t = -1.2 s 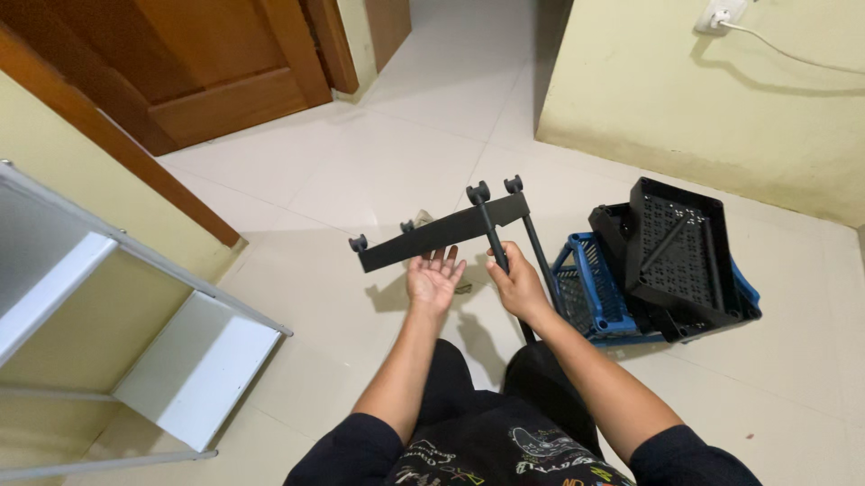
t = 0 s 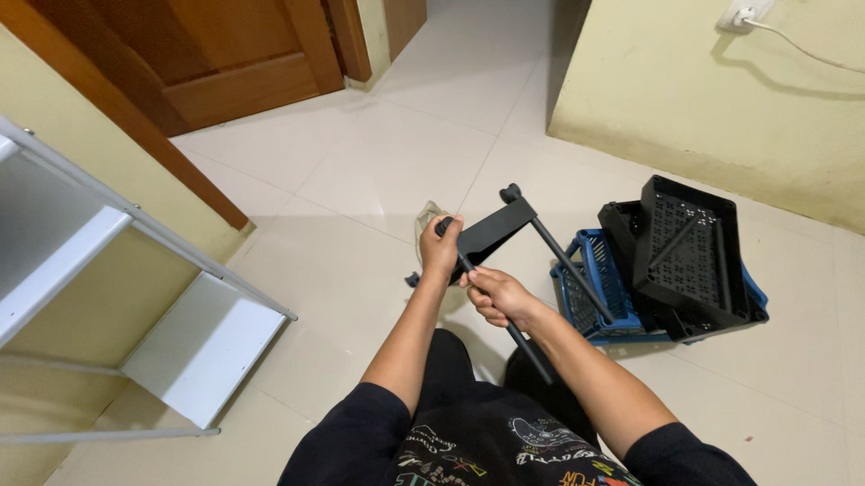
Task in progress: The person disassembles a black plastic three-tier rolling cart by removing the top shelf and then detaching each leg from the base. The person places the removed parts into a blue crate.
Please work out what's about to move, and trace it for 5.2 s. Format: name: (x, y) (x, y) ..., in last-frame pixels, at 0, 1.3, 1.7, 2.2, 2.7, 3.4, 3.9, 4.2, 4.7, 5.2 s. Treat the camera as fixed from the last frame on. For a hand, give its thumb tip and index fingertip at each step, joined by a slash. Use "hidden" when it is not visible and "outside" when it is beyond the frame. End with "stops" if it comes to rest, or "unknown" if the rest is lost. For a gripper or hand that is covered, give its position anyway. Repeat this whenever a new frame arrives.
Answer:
black perforated cart tray with wheels: (476, 240) (475, 258) (490, 253) (482, 257) (474, 257) (508, 230) (511, 226) (483, 231) (473, 247) (474, 260)
black plastic cart leg: (506, 320) (689, 254) (680, 237) (690, 231) stops
black plastic cart leg: (572, 270) (564, 271) (570, 286) (559, 303) (519, 296) (517, 307) (521, 324) (528, 303) (581, 277) (667, 263)
left hand: (459, 219)/(457, 224) (446, 243)/(446, 243) (458, 249)/(456, 248) (451, 253)/(445, 249) (489, 224)/(476, 237) (473, 224)/(472, 234) (470, 229)/(470, 234) (453, 224)/(452, 228) (443, 236)/(447, 238) (424, 243)/(431, 249)
right hand: (475, 271)/(465, 287) (684, 230)/(687, 221) (666, 234)/(680, 223) (528, 258)/(522, 267) (491, 280)/(489, 286) (488, 283)/(501, 281) (486, 275)/(477, 291) (481, 282)/(492, 276) (550, 275)/(543, 255) (686, 285)/(667, 262)

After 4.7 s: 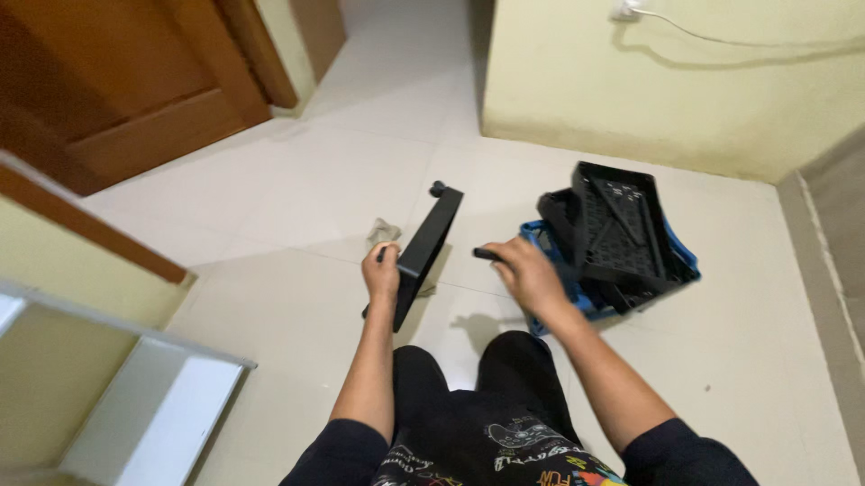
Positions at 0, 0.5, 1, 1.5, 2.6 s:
black perforated cart tray with wheels: (424, 254) (428, 267) (453, 288) (450, 286) (386, 277)
black plastic cart leg: (524, 267) (604, 242) hidden hidden hidden
left hand: (393, 247)/(397, 248) (377, 257)/(385, 261) (393, 284)/(408, 286) (385, 289)/(398, 290) (370, 313)/(353, 291)
right hand: (496, 269)/(487, 251) (624, 259)/(604, 240) (583, 249)/(571, 240) (517, 281)/(514, 267) (426, 288)/(427, 271)

